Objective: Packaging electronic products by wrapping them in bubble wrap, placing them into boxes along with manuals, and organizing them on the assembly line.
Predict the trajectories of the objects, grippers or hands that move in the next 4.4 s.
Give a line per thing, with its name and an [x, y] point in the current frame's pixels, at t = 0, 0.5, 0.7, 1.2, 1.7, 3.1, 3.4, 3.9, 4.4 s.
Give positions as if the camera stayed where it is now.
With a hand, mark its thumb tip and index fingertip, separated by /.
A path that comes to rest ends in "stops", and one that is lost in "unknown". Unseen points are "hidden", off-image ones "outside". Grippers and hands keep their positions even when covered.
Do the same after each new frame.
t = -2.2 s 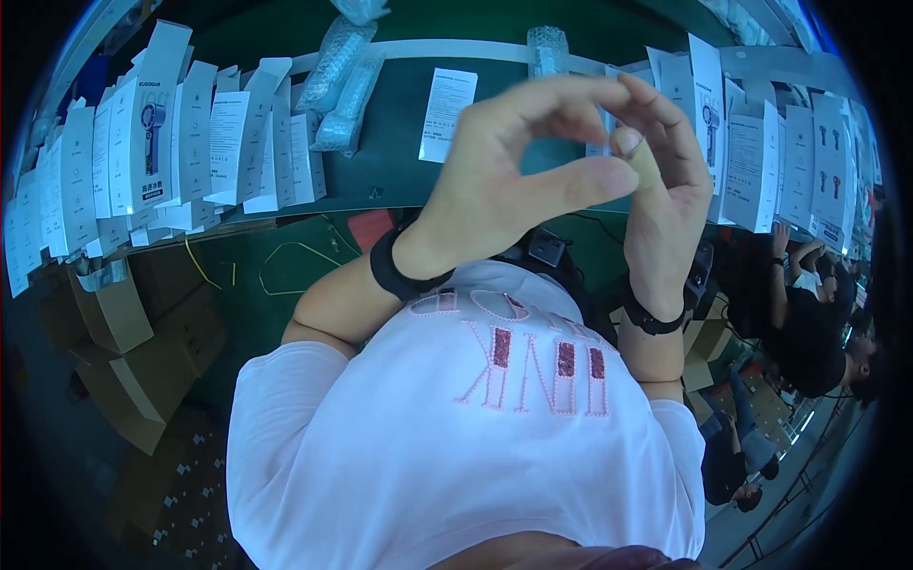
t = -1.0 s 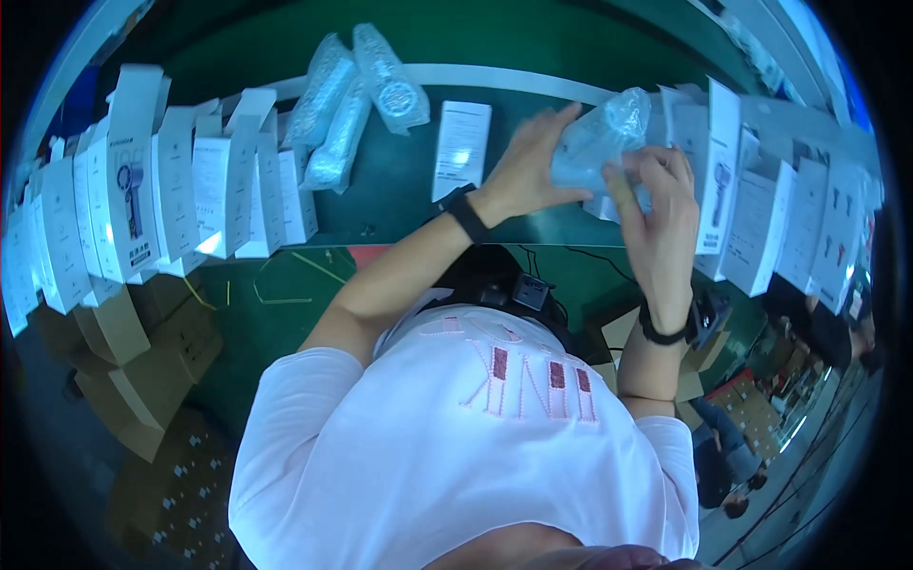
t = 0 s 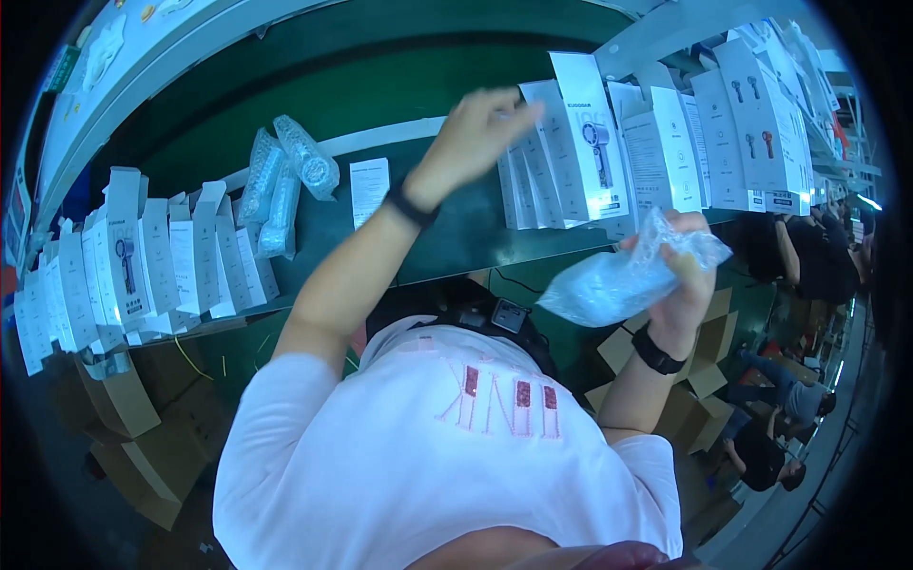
bubble-wrapped handheld fan: [628, 275] [629, 295] [582, 281] [551, 278] [549, 286] [310, 264] [283, 285] [361, 244] hidden
white fan product box: [589, 142] [558, 135] [499, 183] [501, 176] [422, 185] [308, 290] [279, 311] [370, 289] [438, 304]
small clear accessory bag: hidden hidden hidden hidden hidden [442, 177] [471, 168] [307, 216] hidden
left hand: [541, 141]/[524, 112] [519, 70]/[517, 60] [444, 133]/[452, 136] [438, 185]/[468, 184] [391, 149]/[427, 126] [252, 279]/[277, 242] [231, 298]/[252, 269] [316, 244]/[356, 214] [419, 245]/[440, 202]
right hand: [662, 246]/[661, 224] [615, 276]/[622, 227] [552, 263]/[596, 187] [537, 214]/[564, 211] [621, 214]/[579, 219] [510, 161]/[518, 136] [469, 167]/[491, 144] [371, 189]/[369, 159] [453, 323]/[458, 301]

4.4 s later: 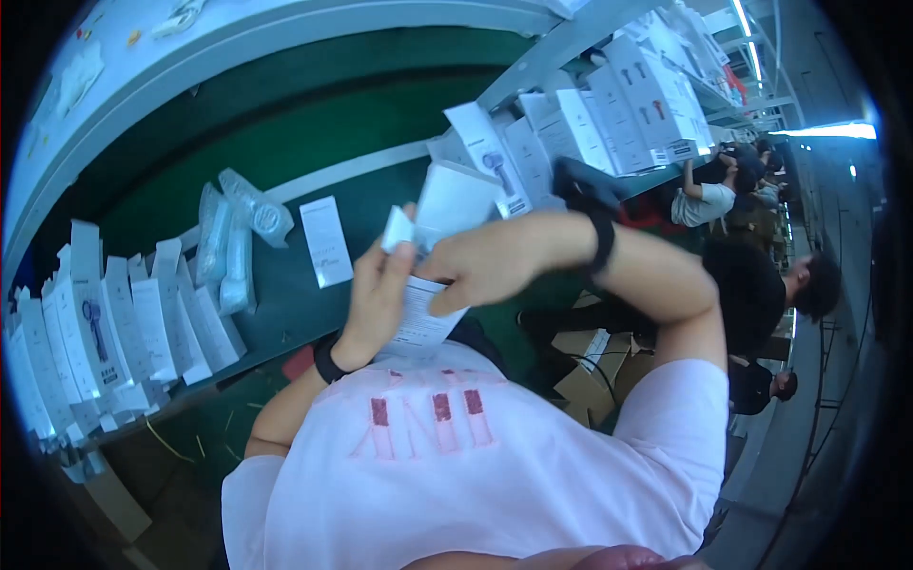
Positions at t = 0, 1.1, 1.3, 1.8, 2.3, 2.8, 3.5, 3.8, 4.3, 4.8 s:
white fan product box: [428, 292] [436, 305] [434, 309] [410, 292] [331, 226] [356, 244] [639, 230] [634, 161] [619, 156] hidden
white fan product box: [325, 241] [325, 241] [325, 241] [325, 241] [336, 270] [375, 170] [622, 232] [619, 167] [618, 169] hidden
left hand: [403, 242]/[406, 209] [438, 290]/[416, 237] [443, 288]/[421, 232] [402, 264]/[387, 233] [303, 243]/[312, 243] [369, 297]/[372, 263] [646, 242]/[626, 228] [655, 196]/[639, 185] [499, 266]/[464, 264] [280, 195]/[225, 214]
right hand: [449, 300]/[444, 286] [462, 262]/[437, 239] [461, 269]/[435, 250] [421, 282]/[426, 211] [329, 225]/[341, 220] [406, 312]/[433, 192] [641, 246]/[623, 240] [639, 184]/[628, 182] [627, 142]/[617, 148] [607, 227]/[604, 231]

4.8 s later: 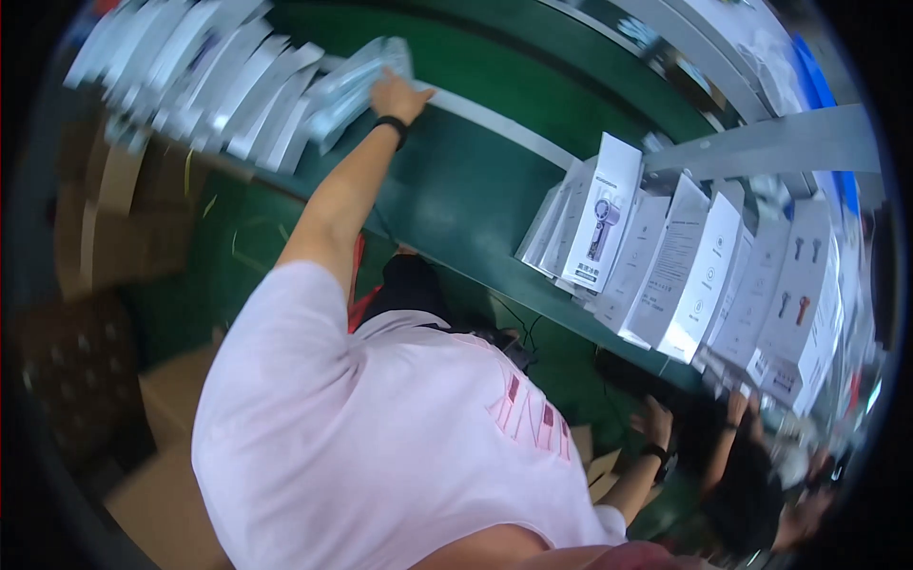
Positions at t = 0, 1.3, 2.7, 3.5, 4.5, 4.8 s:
white fan product box: [602, 217] [463, 177] [353, 94] [353, 94] [354, 179] [358, 185]
bubble-wrapped handheld fan: hidden [606, 90] [464, 116] [541, 218] [516, 162] [508, 188]
left hand: [439, 95]/[389, 69] [460, 144]/[488, 169] [405, 152]/[416, 93] [432, 213]/[413, 138] [407, 226]/[450, 166] [401, 220]/[452, 180]
right hand: [651, 405]/[645, 406] [500, 143]/[522, 178] [451, 110]/[474, 93] [579, 165]/[589, 156] [526, 71]/[529, 62] [515, 116]/[520, 92]

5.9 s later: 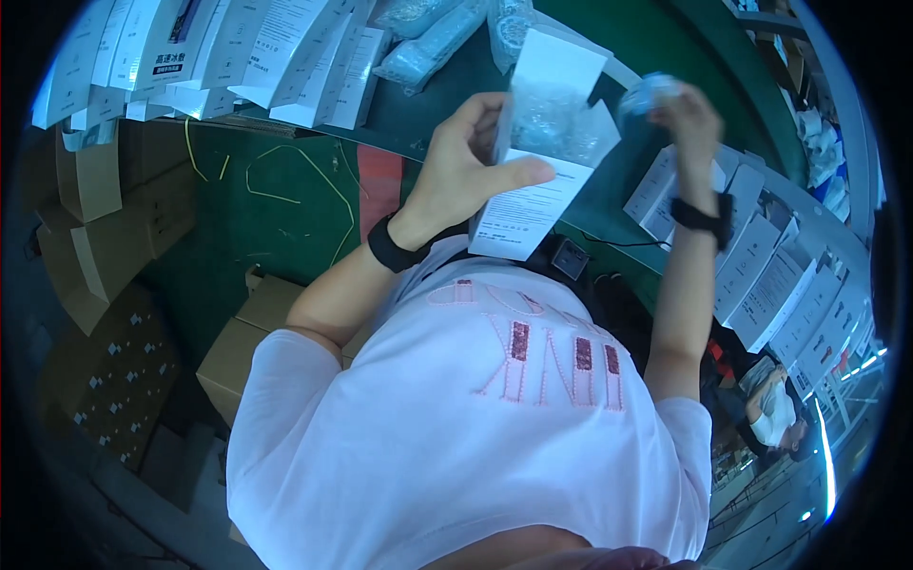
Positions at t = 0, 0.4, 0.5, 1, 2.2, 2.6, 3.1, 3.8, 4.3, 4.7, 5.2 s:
white fan product box: [531, 185] [629, 279] [636, 286] [649, 284] [604, 149] [611, 124] stops
small clear accessory bag: [646, 97] [669, 223] [682, 241] [664, 222] hidden hidden hidden hidden hidden hidden hidden
bubble-wrapped handheld fan: [509, 31] [509, 31] [509, 31] [509, 31] [514, 9] [578, 71] [667, 197] [674, 341] [634, 290] [689, 343] [779, 353]
white fan product box: hidden hidden hidden hidden hidden hidden [717, 211] [717, 211] [700, 218] [653, 202] [679, 313]
left hand: [550, 177]/[528, 108] [637, 265]/[626, 163] [643, 279]/[633, 173] [642, 286]/[637, 156] [577, 70]/[522, 16] [561, 115]/[555, 56] [602, 231]/[651, 196] [642, 173]/[650, 140] [691, 183]/[685, 152] [636, 145]/[661, 174] [638, 348]/[669, 254]
right hand: [665, 99]/[663, 91] [688, 225]/[705, 227] [688, 241]/[701, 237] [745, 283]/[748, 223] [622, 128]/[630, 106] [684, 138]/[725, 110] [715, 240]/[773, 236] [699, 316]/[702, 303] [657, 254]/[686, 239] [716, 318]/[719, 296] [809, 466]/[835, 425]

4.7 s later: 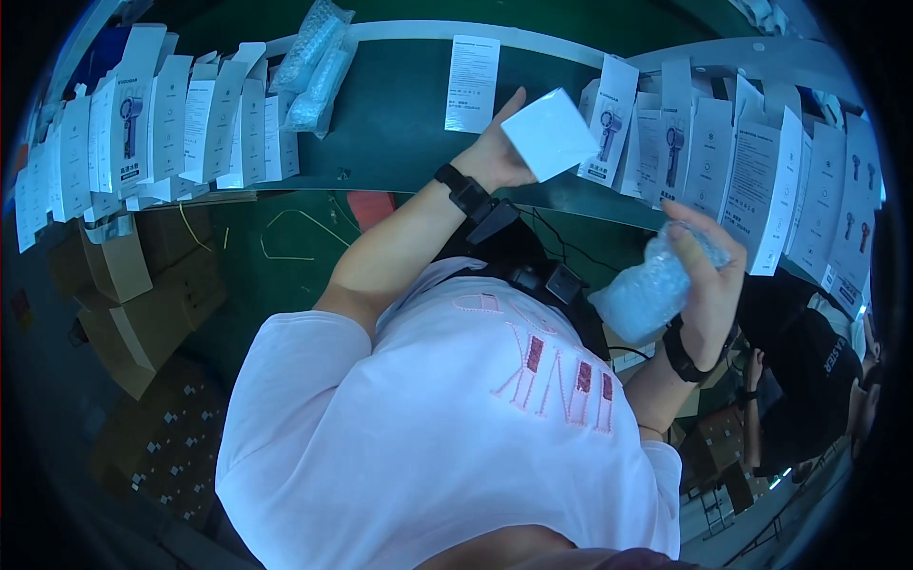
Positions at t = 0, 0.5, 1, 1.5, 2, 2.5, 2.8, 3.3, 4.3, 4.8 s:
bubble-wrapped handheld fan: [656, 285] [749, 228] [741, 236] [691, 300] [424, 254] [372, 158] [317, 108] hidden hidden hidden
white fan product box: [549, 135] [565, 234] [531, 272] [540, 273] [506, 255] [382, 174] [309, 156] [392, 230] [375, 234] [433, 214]
small clear accessory bag: hidden [500, 108] [500, 108] [500, 108] [500, 108] [530, 120] [540, 124] [511, 122] [496, 175] hidden
left hand: [529, 92]/[573, 109] [561, 303]/[553, 175] [586, 221]/[599, 227] [579, 195]/[578, 183] [531, 169]/[553, 204] [365, 152]/[395, 133] [292, 108]/[352, 99] [411, 106]/[510, 140] [429, 199]/[452, 100] [487, 199]/[484, 119]

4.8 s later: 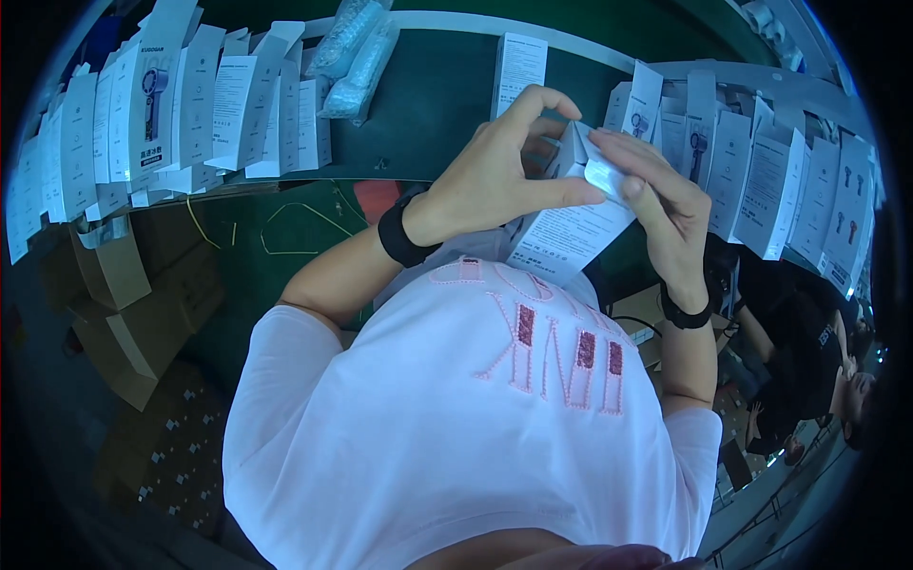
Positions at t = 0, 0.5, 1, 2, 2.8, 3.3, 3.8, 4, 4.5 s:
white fan product box: [519, 74] [519, 74] [517, 78] [762, 251] hidden hidden hidden hidden hidden
white fan product box: [573, 211] [568, 193] [550, 77] [765, 258] hidden hidden hidden hidden hidden
white fan product box: [642, 107] [642, 107] [642, 107] [642, 107] [642, 107] [638, 118] [589, 105] [575, 115] [458, 120]
left hand: [583, 197]/[575, 125] [578, 171]/[569, 114] [538, 74]/[512, 65] [767, 265]/[756, 247] [459, 64]/[404, 50] [620, 124]/[609, 136] [550, 65]/[564, 94] [539, 73]/[576, 95] [459, 102]/[507, 115]
right hand: [620, 191]/[609, 148] [581, 213]/[620, 127] [550, 82]/[529, 83] [758, 264]/[749, 254] [669, 277]/[666, 280] [599, 150]/[641, 142] [634, 98]/[613, 107] [612, 96]/[597, 116] [650, 17]/[706, 48]

